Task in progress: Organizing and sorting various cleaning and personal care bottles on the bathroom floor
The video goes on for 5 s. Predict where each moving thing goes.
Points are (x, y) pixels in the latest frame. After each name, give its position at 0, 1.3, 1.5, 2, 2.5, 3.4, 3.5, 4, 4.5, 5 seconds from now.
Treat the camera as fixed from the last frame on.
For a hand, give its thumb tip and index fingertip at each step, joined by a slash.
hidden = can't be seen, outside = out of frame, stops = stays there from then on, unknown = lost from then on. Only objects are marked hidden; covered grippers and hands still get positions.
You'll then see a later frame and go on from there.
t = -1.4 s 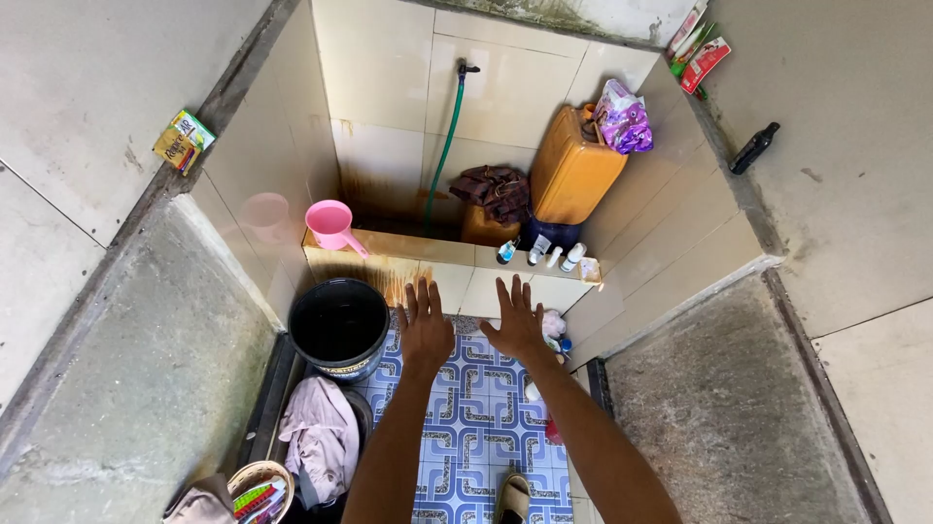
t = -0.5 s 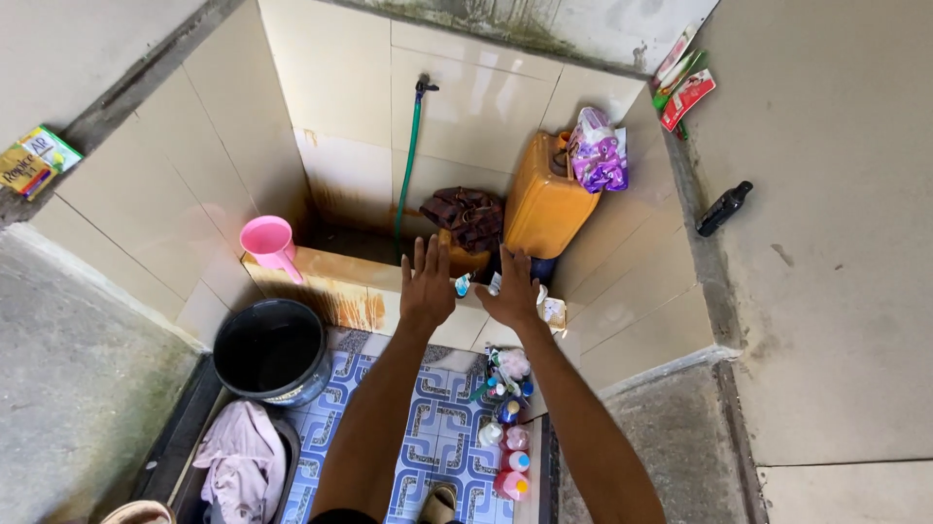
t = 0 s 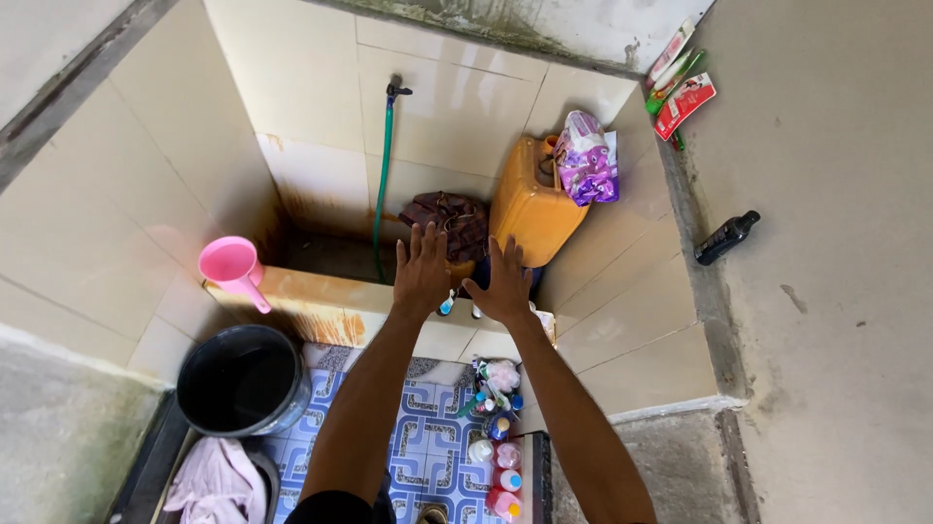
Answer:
left hand: (449, 273)/(440, 231) (575, 200)/(569, 175) (584, 193)/(585, 167) (565, 189)/(588, 168) (562, 192)/(568, 169) (605, 210)/(577, 218) (605, 212)/(578, 221) (603, 242)/(590, 233) (600, 288)/(597, 270) (541, 312)/(539, 286)
right hand: (465, 284)/(494, 236) (594, 209)/(633, 196) (593, 198)/(614, 186) (584, 205)/(588, 193) (583, 209)/(612, 192) (605, 255)/(634, 245) (603, 258)/(634, 249) (613, 283)/(649, 273) (612, 319)/(646, 307) (569, 336)/(611, 317)

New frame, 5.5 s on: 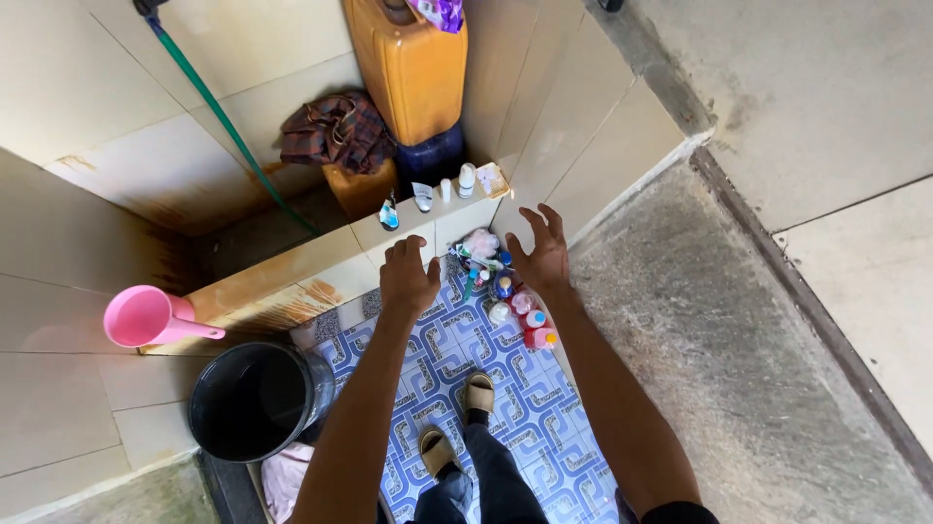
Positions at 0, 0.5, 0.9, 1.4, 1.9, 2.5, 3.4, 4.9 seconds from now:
left hand: (436, 261)/(423, 243) (490, 292)/(478, 275) (524, 331)/(511, 310) (508, 335)/(499, 312) (502, 322)/(495, 305) (522, 344)/(521, 320) (497, 342)/(488, 324) (479, 300)/(474, 289)
right hand: (509, 237)/(523, 208) (559, 273)/(563, 258) (570, 325)/(577, 297) (540, 326)/(545, 307) (531, 320)/(536, 302) (547, 342)/(559, 317) (531, 335)/(537, 320) (496, 307)/(504, 291)

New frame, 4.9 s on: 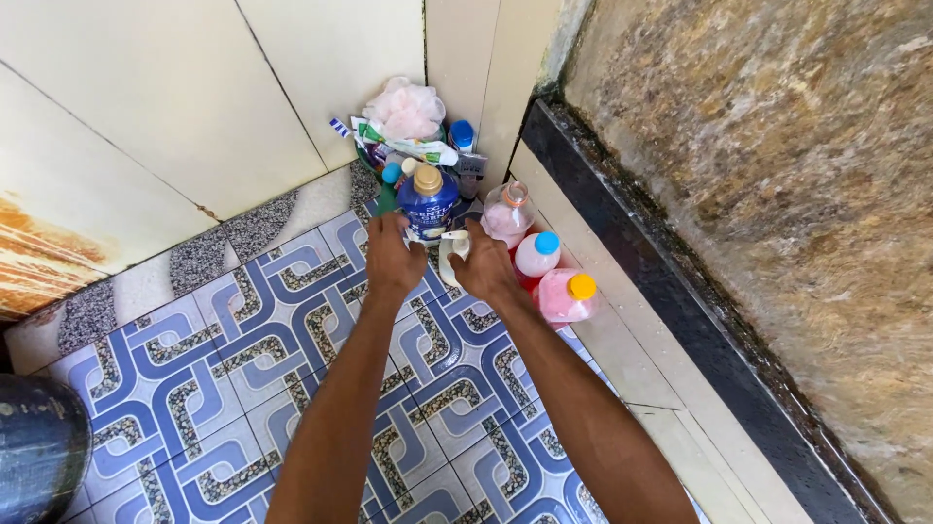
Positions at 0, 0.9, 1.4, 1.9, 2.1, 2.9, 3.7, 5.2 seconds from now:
clear pump bottle with cream liquid: (453, 258) (446, 303) (478, 272) (485, 254) (475, 267) (463, 293) (456, 289) (458, 248)
left hand: (417, 246)/(404, 221) (468, 321)/(439, 271) (530, 310)/(473, 236) (533, 300)/(474, 239) (515, 312)/(467, 243) (496, 341)/(459, 277) (491, 337)/(449, 266) (491, 312)/(448, 234)
right hand: (451, 255)/(467, 219) (458, 260)/(471, 274) (516, 205)/(525, 235) (488, 244)/(528, 237) (481, 255)/(521, 249) (473, 279)/(485, 220) (474, 281)/(474, 227) (499, 249)/(495, 204)

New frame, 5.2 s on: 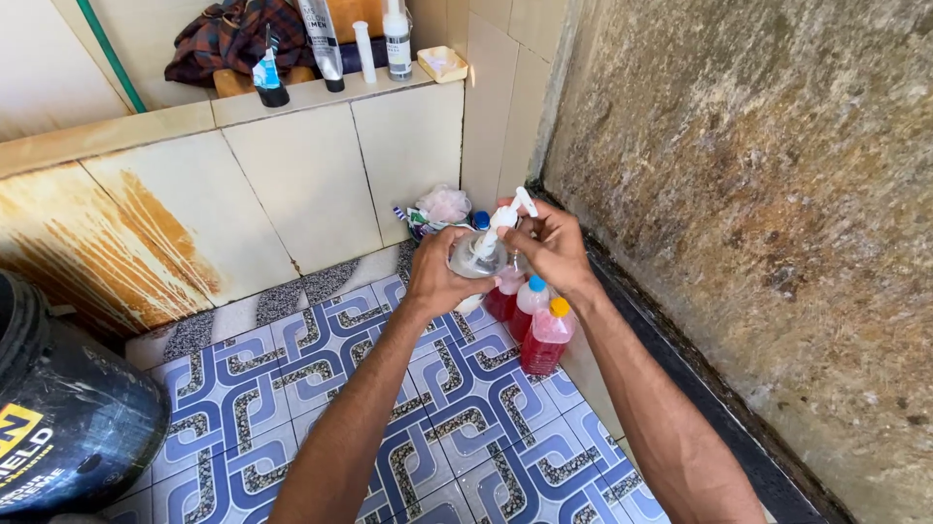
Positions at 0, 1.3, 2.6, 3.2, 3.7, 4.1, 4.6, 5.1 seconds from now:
clear pump bottle with cream liquid: (475, 258) (486, 241) (491, 256) stops
left hand: (495, 284)/(471, 234) (511, 263)/(479, 206) (515, 265)/(488, 216) (523, 264)/(482, 225) (518, 267)/(478, 221) (513, 270)/(473, 224) (512, 268)/(471, 220) (514, 274)/(474, 230)
right hand: (501, 231)/(499, 206) (529, 207)/(533, 171) (547, 186)/(511, 205) (512, 224)/(504, 194) (499, 238)/(504, 208) (493, 233)/(502, 212) (492, 231)/(501, 209) (499, 235)/(499, 202)

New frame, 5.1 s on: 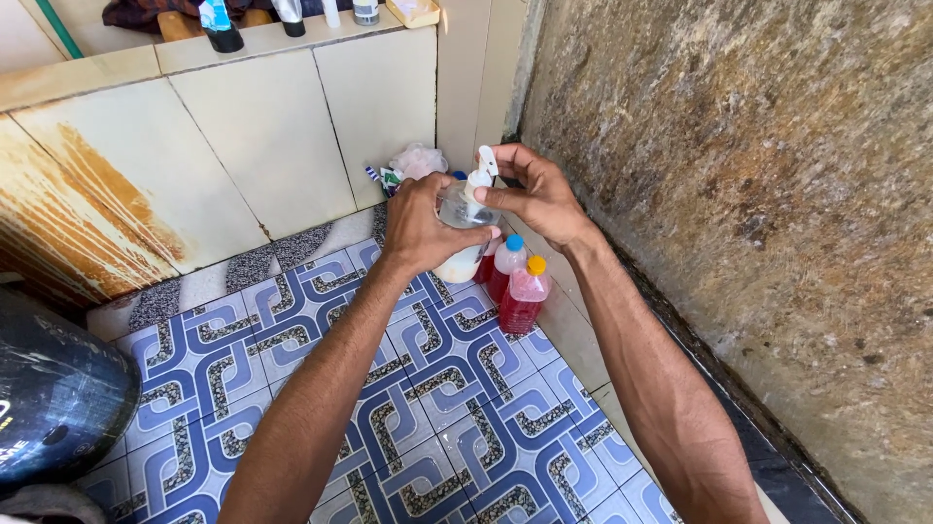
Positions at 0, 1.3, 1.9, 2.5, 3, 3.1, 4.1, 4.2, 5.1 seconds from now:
clear pump bottle with cream liquid: (465, 223) (460, 224) (457, 226) (447, 243) (455, 244) (455, 235) (460, 222) (448, 211) (465, 237)
left hand: (494, 236)/(452, 190) (488, 241)/(450, 192) (481, 242)/(447, 198) (467, 260)/(439, 224) (474, 260)/(447, 219) (475, 251)/(445, 206) (454, 195)/(453, 172) (440, 174)/(454, 168) (491, 235)/(459, 195)
right hand: (479, 195)/(479, 160) (469, 197)/(470, 183) (461, 210)/(458, 187) (448, 229)/(453, 214) (456, 223)/(462, 212) (461, 212)/(469, 201) (512, 146)/(476, 154) (529, 134)/(485, 148) (479, 191)/(468, 185)

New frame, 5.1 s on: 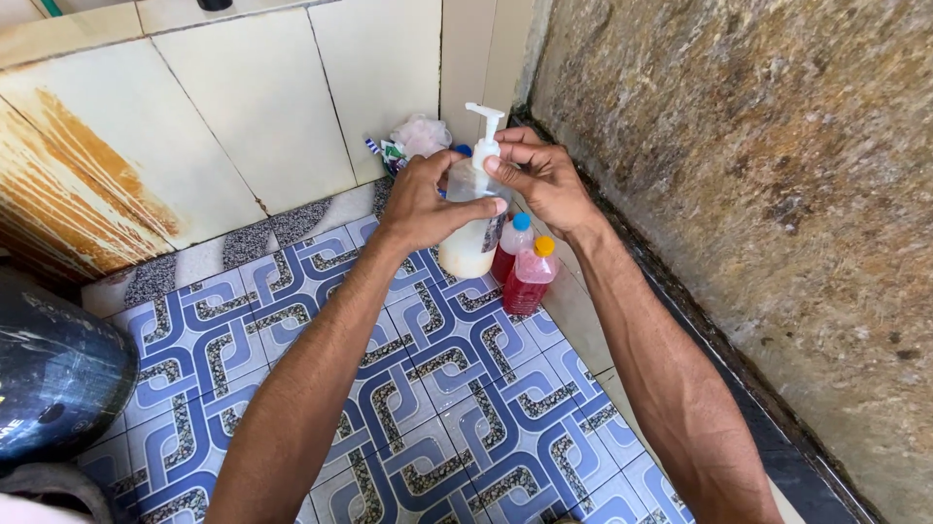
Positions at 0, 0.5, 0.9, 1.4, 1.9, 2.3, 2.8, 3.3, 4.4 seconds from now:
clear pump bottle with cream liquid: (474, 215) (439, 231) (440, 254) (455, 255) stops
blue detergent bottle with gold cap: (439, 171) (439, 171) (439, 171) (439, 171) (448, 171) (430, 182) (419, 221) (443, 222) (424, 226)
left hand: (501, 213)/(468, 171) (460, 242)/(432, 202) (457, 261)/(440, 226) (439, 248)/(426, 232) (447, 216)/(436, 183) (432, 224)/(412, 203) (423, 239)/(404, 223) (434, 192)/(429, 175) (446, 204)/(450, 143)
right hand: (489, 167)/(478, 160) (482, 203)/(480, 184) (466, 251)/(476, 224) (460, 280)/(471, 244) (458, 273)/(472, 247) (452, 269)/(475, 244) (421, 287)/(447, 247) (424, 254)/(439, 205) (431, 242)/(437, 178)

